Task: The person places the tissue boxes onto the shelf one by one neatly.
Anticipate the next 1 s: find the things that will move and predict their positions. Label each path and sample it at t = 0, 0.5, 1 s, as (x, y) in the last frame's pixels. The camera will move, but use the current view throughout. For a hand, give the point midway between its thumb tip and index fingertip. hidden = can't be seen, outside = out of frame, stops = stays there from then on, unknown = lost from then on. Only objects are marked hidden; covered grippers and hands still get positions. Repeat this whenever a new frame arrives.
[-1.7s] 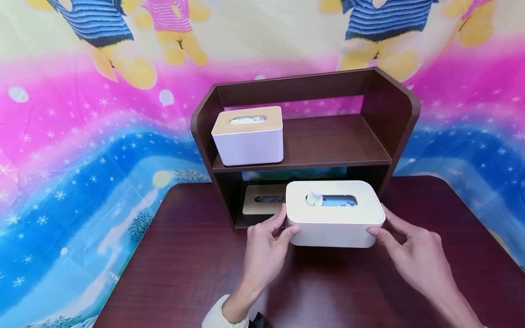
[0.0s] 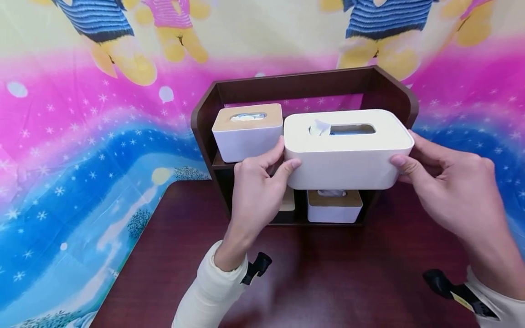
large white rounded tissue box: (346, 149) (344, 131) (342, 129)
left hand: (297, 148) (298, 132) (302, 129)
right hand: (402, 143) (392, 123) (390, 118)

